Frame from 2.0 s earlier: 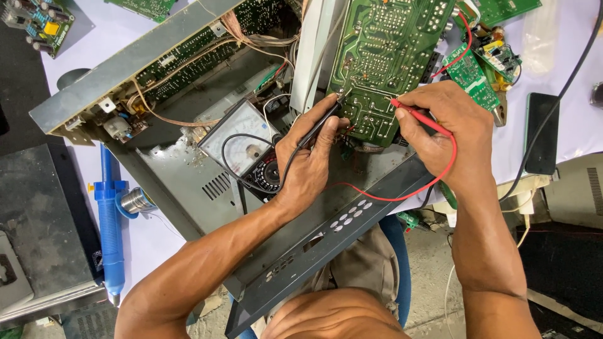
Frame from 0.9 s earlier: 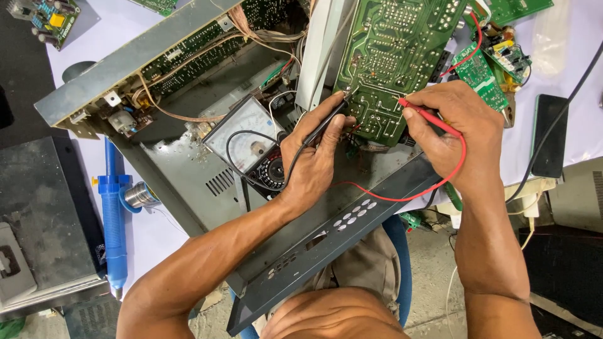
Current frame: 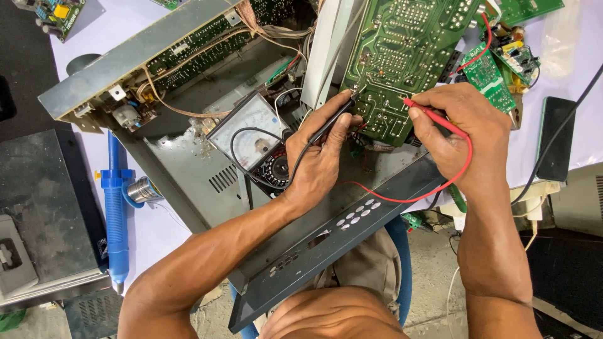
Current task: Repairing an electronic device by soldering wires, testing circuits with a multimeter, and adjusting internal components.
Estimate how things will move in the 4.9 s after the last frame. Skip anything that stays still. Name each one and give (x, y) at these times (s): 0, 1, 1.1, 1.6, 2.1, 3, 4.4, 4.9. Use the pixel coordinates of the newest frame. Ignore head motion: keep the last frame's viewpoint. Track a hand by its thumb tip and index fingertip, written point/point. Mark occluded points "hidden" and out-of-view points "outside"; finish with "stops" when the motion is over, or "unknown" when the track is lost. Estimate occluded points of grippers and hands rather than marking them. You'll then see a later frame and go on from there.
black multimeter probe: (333, 120) (334, 120) (334, 120) (335, 119) (334, 119) (347, 133) stops
left hand: (346, 117)/(348, 95) (347, 117)/(348, 94) (346, 117)/(348, 95) (347, 117)/(348, 95) (347, 117)/(348, 95) (365, 130)/(370, 113) stops
right hand: (410, 107)/(415, 101) (411, 107)/(415, 101) (411, 107)/(415, 101) (410, 107)/(415, 100) (412, 106)/(416, 100) (402, 116)/(404, 106) stops

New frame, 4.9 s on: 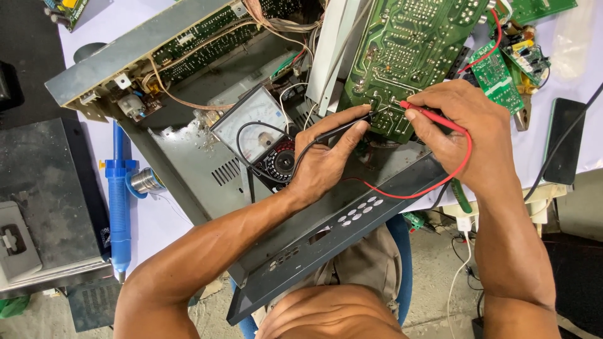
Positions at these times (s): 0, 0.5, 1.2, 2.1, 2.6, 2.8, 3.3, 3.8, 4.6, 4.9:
red multimeter probe: (431, 116) (429, 115) (429, 115) (429, 116) (429, 116) (430, 116) (430, 116) (421, 110) (410, 111) (410, 111)
black multimeter probe: (345, 127) (343, 127) (343, 126) (345, 126) (345, 126) (345, 126) (345, 126) (333, 128) stops
left hand: (364, 123)/(369, 109) (363, 123)/(368, 109) (364, 123)/(369, 109) (365, 123)/(369, 110) (365, 123)/(370, 109) (365, 123)/(370, 109) (364, 124)/(370, 110) (352, 119)/(354, 108) stops
right hand: (405, 112)/(409, 102) (404, 112)/(409, 102) (404, 112)/(408, 102) (405, 112)/(408, 101) (405, 112)/(408, 102) (405, 112)/(408, 102) (405, 112)/(408, 102) (394, 109)/(397, 100) (383, 108)/(386, 97) (384, 107)/(386, 98)

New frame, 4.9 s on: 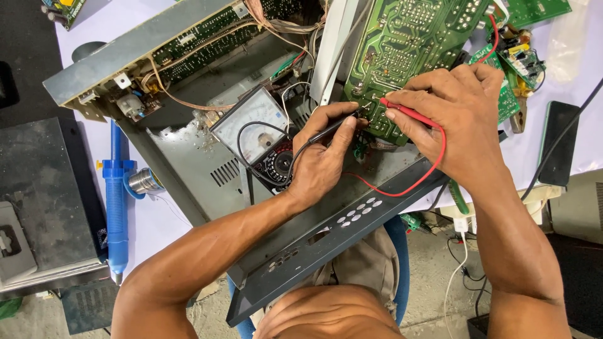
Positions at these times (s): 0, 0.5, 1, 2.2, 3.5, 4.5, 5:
red multimeter probe: (409, 112) (409, 112) (409, 112) (497, 91) (480, 68) (461, 82) (457, 83)
left hand: (352, 119)/(357, 109) (351, 119)/(357, 109) (351, 118)/(357, 109) (367, 130)/(371, 134) (361, 137)/(358, 131) (388, 122)/(383, 117) (386, 124)/(379, 108)
right hand: (383, 108)/(385, 99) (383, 108)/(386, 98) (383, 109)/(386, 98) (478, 77)/(478, 58) (439, 73)/(459, 41) (427, 85)/(434, 61) (423, 86)/(430, 63)

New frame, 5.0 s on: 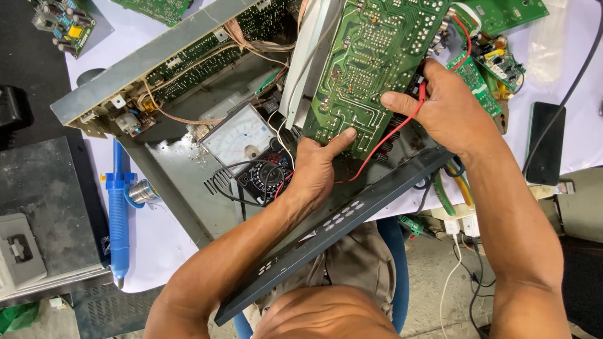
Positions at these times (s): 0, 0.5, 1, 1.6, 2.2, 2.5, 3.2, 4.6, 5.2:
red multimeter probe: (422, 91) (430, 77) (490, 79) (331, 198) (326, 180) stops
blue solder spool with yellow label: (142, 192) (142, 192) (142, 192) (142, 192) (142, 192) (142, 192) (112, 193) hidden (176, 172)
strand of solder wire: hidden hidden hidden hidden hidden hidden hidden (274, 151) (316, 163)
orange soldering iron: hidden hidden hidden hidden hidden hidden hidden (480, 105) (465, 133)
left hand: (355, 132)/(351, 118) (346, 151)/(320, 125) (324, 205)/(325, 171) (266, 245)/(274, 223) (241, 232)/(247, 210) (217, 228)/(220, 212) (138, 189)/(90, 181) outside (181, 184)/(174, 163)
right hand: (384, 96)/(393, 74) (393, 87)/(415, 76) (445, 105)/(462, 67) (326, 198)/(315, 164) outside outside/(572, 6) (600, 98)/(571, 105) (466, 156)/(498, 121) (448, 177)/(448, 155)

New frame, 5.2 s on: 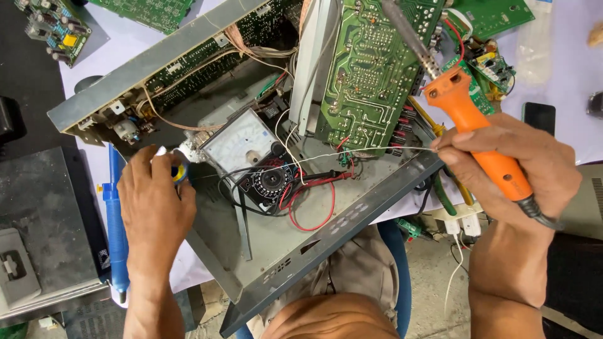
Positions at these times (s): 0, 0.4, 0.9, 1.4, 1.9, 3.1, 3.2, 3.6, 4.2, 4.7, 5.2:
strand of solder wire: (320, 156) (359, 176) (366, 157) (366, 163) (323, 106) stops
orange soldering iron: (468, 121) (394, 157) (469, 112) (402, 131) (453, 123) (442, 142) (441, 142) (433, 143) (423, 148) (416, 152) (417, 152)
left hand: (182, 184)/(175, 163) (340, 183)/(337, 168) (288, 189)/(276, 196) (350, 172)/(358, 170) (300, 115)/(300, 115) (306, 116)/(303, 122) stops
right hand: (453, 166)/(453, 142) (377, 189)/(382, 176) (444, 151)/(464, 135) (385, 163)/(396, 149) (452, 137)/(461, 107) (438, 141)/(443, 128) (437, 141)/(442, 130) (426, 143)/(433, 131) (412, 148)/(418, 135) (404, 150)/(410, 139) (405, 150)/(412, 138)

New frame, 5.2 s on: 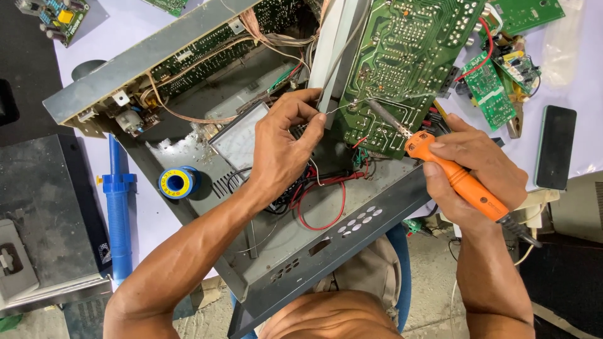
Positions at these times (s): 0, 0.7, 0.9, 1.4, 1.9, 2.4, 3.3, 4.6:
strand of solder wire: (344, 106) (328, 147) (328, 147) (328, 147) (328, 147) (328, 147) hidden hidden
orange soldering iron: (441, 163) (512, 170) (514, 171) (539, 165) (477, 160) (589, 145) (497, 173) (476, 157)
blue desoldering pump: (117, 190) (117, 190) (113, 186) (118, 232) (343, 224) (323, 195) (247, 104) (236, 95)
left hand: (321, 118)/(320, 127) (114, 196)/(94, 185) (137, 192)/(91, 177) (161, 241)/(108, 197) (328, 214)/(352, 175) (315, 208)/(328, 171) (245, 126)/(245, 67) (224, 119)/(237, 59)
right hand: (428, 160)/(436, 147) (510, 174)/(520, 156) (513, 176)/(522, 157) (544, 185)/(551, 147) (506, 197)/(473, 138) (596, 179)/(596, 132) (493, 167)/(497, 152) (465, 154)/(474, 140)

